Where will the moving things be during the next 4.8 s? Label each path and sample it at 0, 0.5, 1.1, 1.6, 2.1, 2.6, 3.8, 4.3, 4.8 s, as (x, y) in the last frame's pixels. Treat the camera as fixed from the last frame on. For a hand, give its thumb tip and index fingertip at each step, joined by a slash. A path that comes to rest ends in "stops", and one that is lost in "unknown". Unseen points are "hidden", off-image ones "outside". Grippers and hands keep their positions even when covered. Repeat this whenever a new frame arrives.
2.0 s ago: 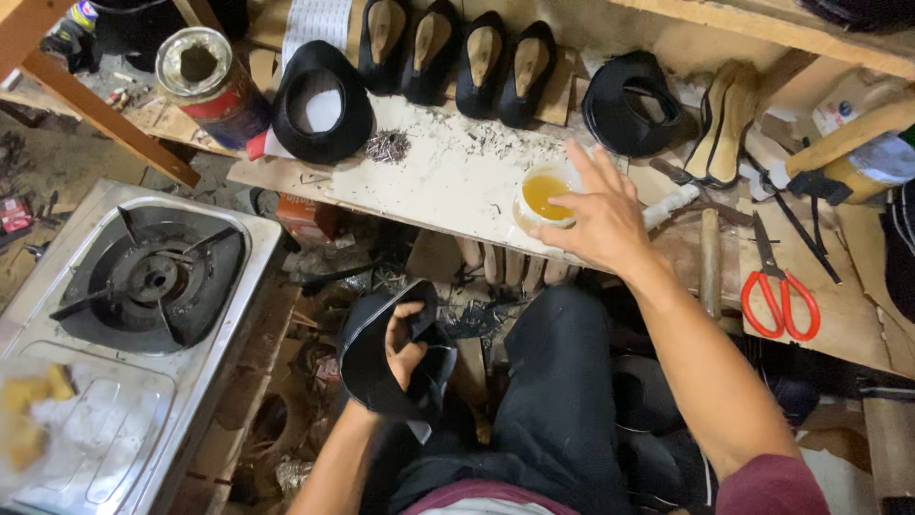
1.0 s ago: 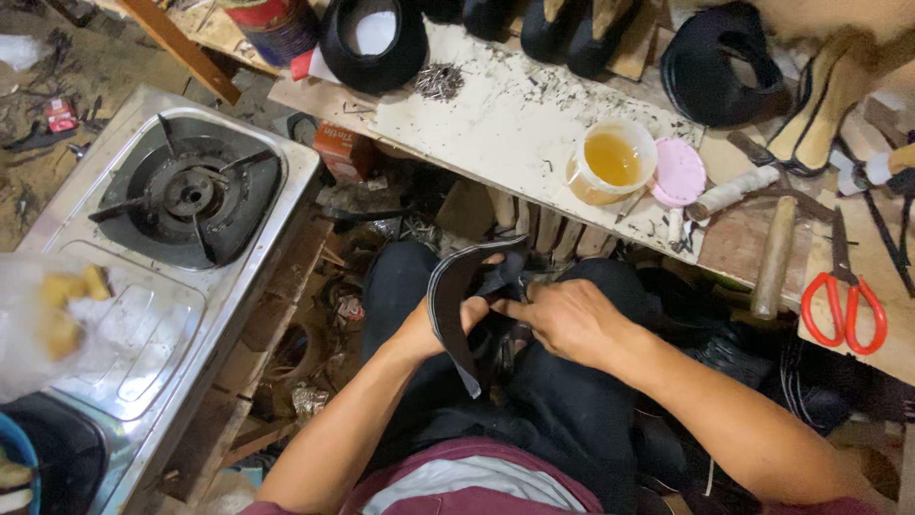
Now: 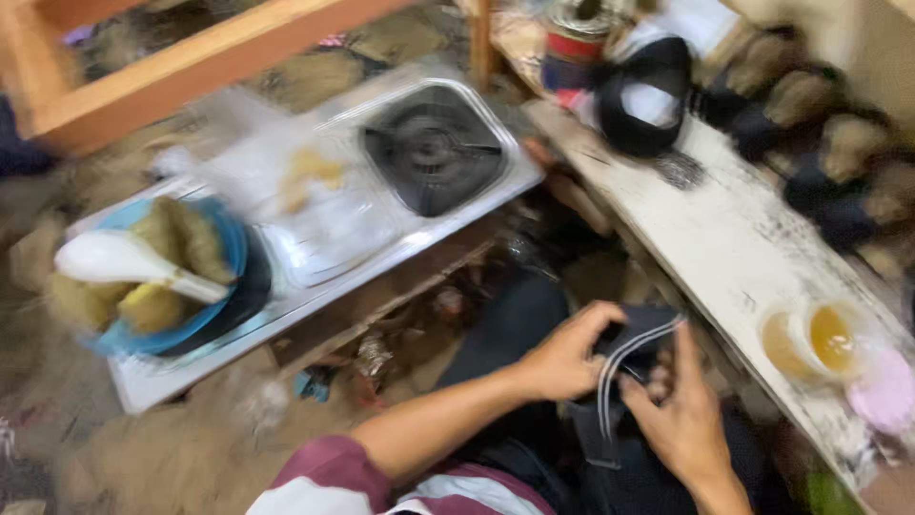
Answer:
black leather shoe upper: (626, 375) (607, 337) (611, 343) (622, 353) (620, 345) (623, 329) (584, 370) (619, 394) (570, 358)
left hand: (610, 367)/(620, 323) (617, 357)/(623, 309) (614, 351)/(624, 309) (616, 356)/(630, 318) (619, 347)/(632, 312) (628, 335)/(646, 310) (625, 350)/(652, 326) (610, 354)/(654, 332) (611, 332)/(632, 307)
right hand: (632, 386)/(685, 323) (642, 343)/(687, 299) (657, 336)/(694, 297) (684, 362)/(718, 328) (687, 356)/(715, 326) (679, 340)/(702, 313) (653, 407)/(635, 370) (627, 417)/(628, 404) (651, 418)/(642, 379)

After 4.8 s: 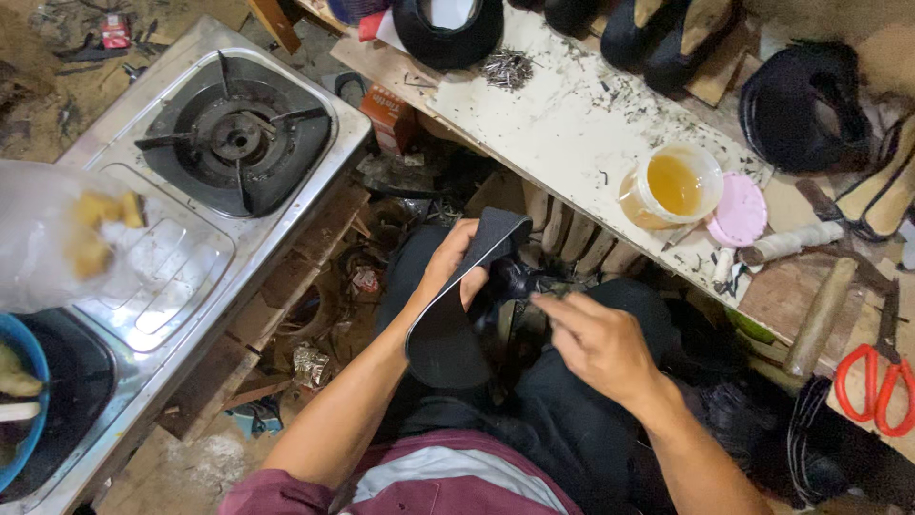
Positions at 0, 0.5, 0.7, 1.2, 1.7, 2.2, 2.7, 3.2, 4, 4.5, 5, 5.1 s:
black leather shoe upper: (465, 300) (476, 322) (493, 315) (490, 326) (431, 295) (447, 303) (490, 343) (490, 311) (472, 352) (470, 344) (446, 317) (445, 321)
left hand: (494, 260)/(503, 228) (491, 269)/(484, 242) (495, 276)/(482, 245) (508, 297)/(486, 249) (474, 282)/(474, 276) (497, 271)/(508, 273) (524, 278)/(535, 280) (490, 261)/(491, 240) (518, 258)/(530, 263) (490, 247)/(500, 246) (474, 241)/(479, 231) (472, 243)/(477, 235)
right hand: (557, 323)/(538, 291) (510, 305)/(535, 251) (514, 300)/(533, 255) (524, 282)/(559, 233) (622, 204)/(664, 171) (567, 307)/(569, 279) (571, 327)/(546, 304) (627, 273)/(620, 245) (553, 322)/(533, 284) (577, 308)/(554, 298) (635, 219)/(668, 188) (644, 216)/(665, 208)

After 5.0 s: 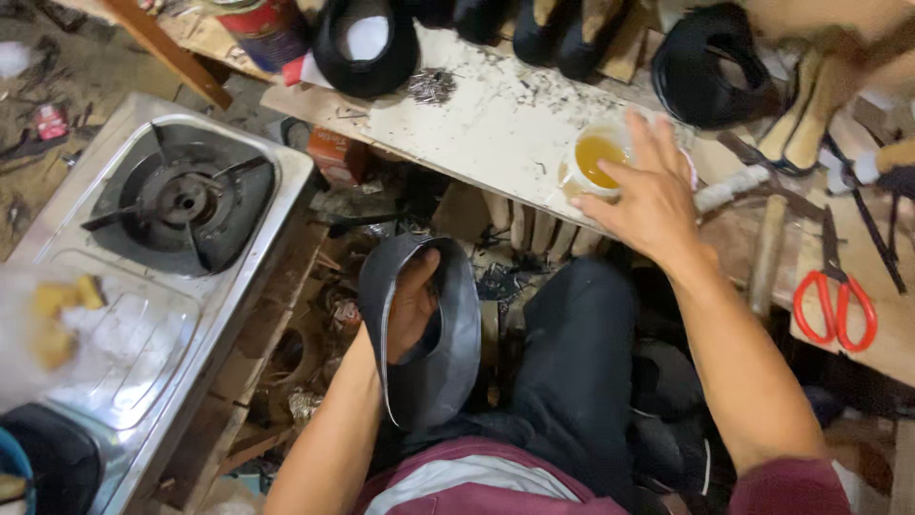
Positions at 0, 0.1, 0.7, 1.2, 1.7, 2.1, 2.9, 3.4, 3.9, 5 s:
black leather shoe upper: (422, 332) (422, 336) (447, 342) (469, 336) (446, 317) (460, 325) (409, 307) (413, 313) (413, 303) (412, 301)
left hand: (434, 254)/(437, 243) (432, 256)/(436, 247) (473, 266)/(482, 262) (490, 289)/(482, 308) (464, 274)/(468, 287) (484, 289)/(498, 292) (418, 267)/(435, 282) (456, 297)/(443, 321) (454, 286)/(432, 310) (461, 288)/(480, 305)
right hand: (580, 202)/(603, 167) (586, 197)/(604, 186) (530, 299)/(503, 279) (543, 284)/(544, 241) (556, 279)/(553, 248) (545, 300)/(514, 273) (502, 323)/(498, 267) (584, 193)/(612, 151) (584, 256)/(582, 251) (530, 320)/(524, 279)

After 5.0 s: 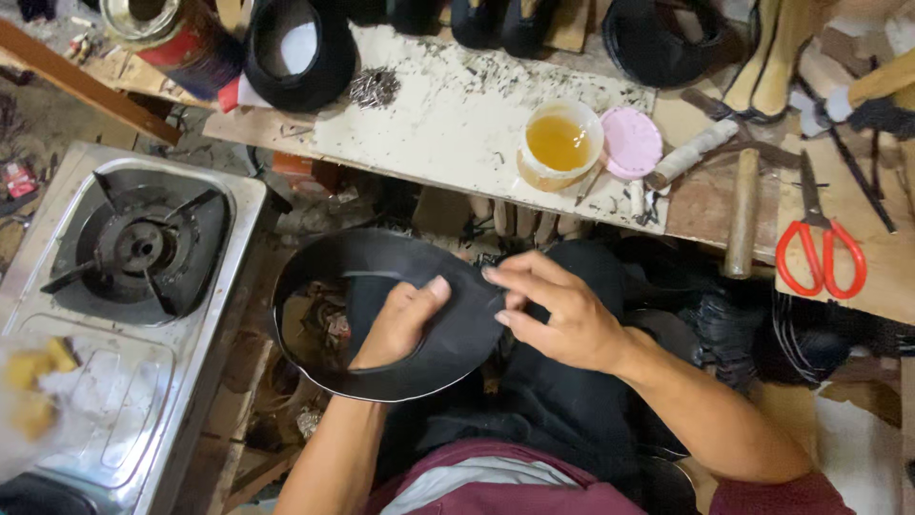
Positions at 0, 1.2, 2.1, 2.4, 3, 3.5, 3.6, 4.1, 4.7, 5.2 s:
black leather shoe upper: (386, 315) (394, 317) (413, 328) (414, 331) (439, 346) (430, 324) (441, 328) (422, 325) (442, 328) (430, 321)
left hand: (435, 293)/(457, 307) (447, 302)/(469, 309) (423, 276)/(426, 270) (418, 286)/(430, 272) (452, 297)/(468, 277) (421, 274)/(432, 256) (441, 282)/(459, 277) (441, 290)/(425, 330) (461, 291)/(453, 334) (460, 299)/(468, 312)
right hand: (506, 317)/(493, 277) (518, 317)/(495, 300) (560, 195)/(562, 163) (542, 196)/(561, 168) (517, 289)/(478, 277) (492, 324)/(475, 285) (493, 315)/(477, 271) (542, 202)/(554, 191) (517, 310)/(481, 299) (502, 330)/(483, 306)

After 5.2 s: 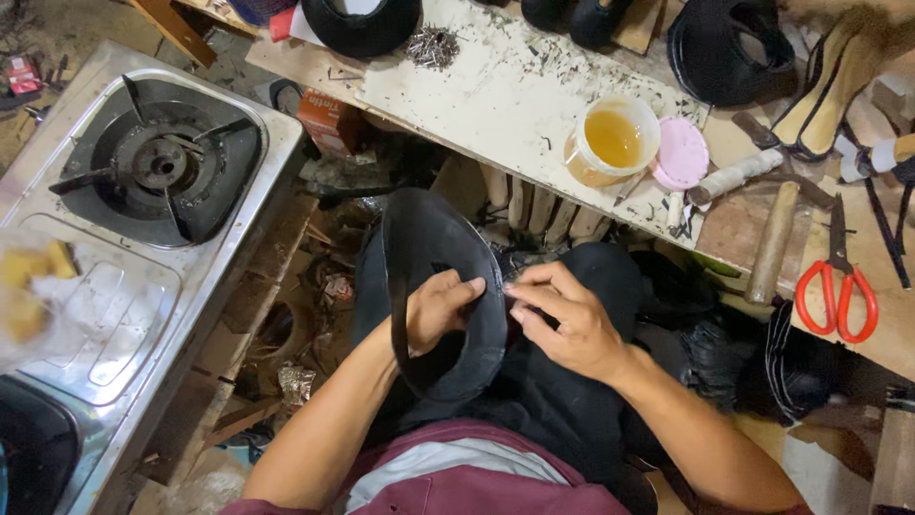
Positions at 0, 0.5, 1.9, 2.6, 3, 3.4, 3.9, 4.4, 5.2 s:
black leather shoe upper: (445, 295) (453, 283) (556, 285) (678, 373) (760, 391) (700, 382) (673, 360) stops
black leather shoe upper: (360, 17) (360, 17) (360, 17) (360, 17) (360, 17) (360, 17) (360, 17) (360, 17) (372, 271)
left hand: (480, 278)/(484, 293) (482, 273)/(486, 286) (545, 261)/(551, 270) (641, 368)/(649, 373) (603, 436)/(612, 421) (581, 416)/(591, 403) (501, 327)/(506, 317) (366, 93)/(342, 4) (444, 226)/(437, 216)
right hand: (519, 315)/(507, 287) (523, 332)/(500, 330) (543, 365)/(620, 322) (631, 428)/(733, 429) (778, 422)/(855, 434) (737, 368)/(758, 380) (661, 354)/(687, 344) (643, 350)/(664, 328) (588, 315)/(597, 284)

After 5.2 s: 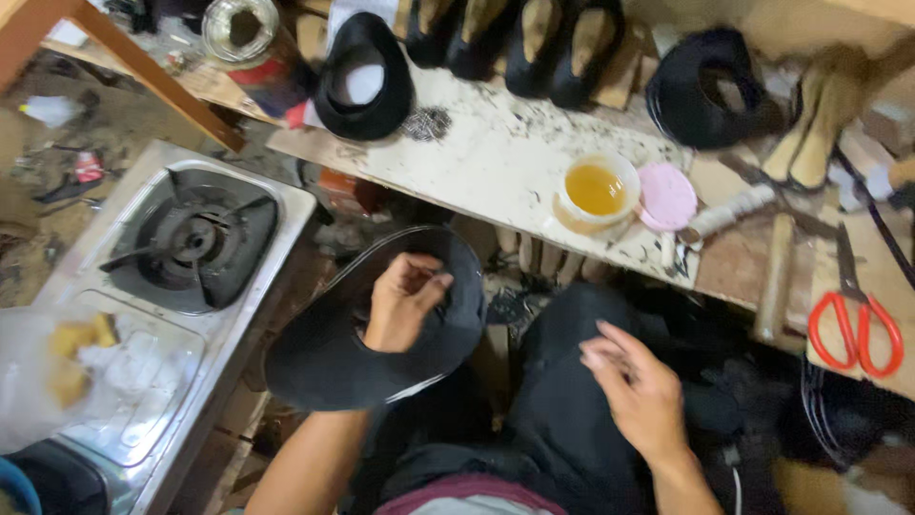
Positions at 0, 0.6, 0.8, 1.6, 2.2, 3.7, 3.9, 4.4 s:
black leather shoe upper: (379, 326) (437, 374) (440, 390) (401, 373) (396, 362) (409, 344) (401, 349) (398, 343)
left hand: (446, 279)/(438, 270) (513, 337)/(499, 336) (533, 372)/(522, 351) (453, 338)/(454, 309) (452, 347)/(457, 313) (462, 344)/(481, 306) (458, 343)/(477, 302) (454, 336)/(471, 297)
right hand: (594, 360)/(601, 327) (549, 333)/(559, 299) (527, 349)/(531, 317) (556, 337)/(553, 301) (570, 228)/(595, 190) (563, 343)/(532, 328) (585, 231)/(598, 193) (567, 297)/(568, 280)

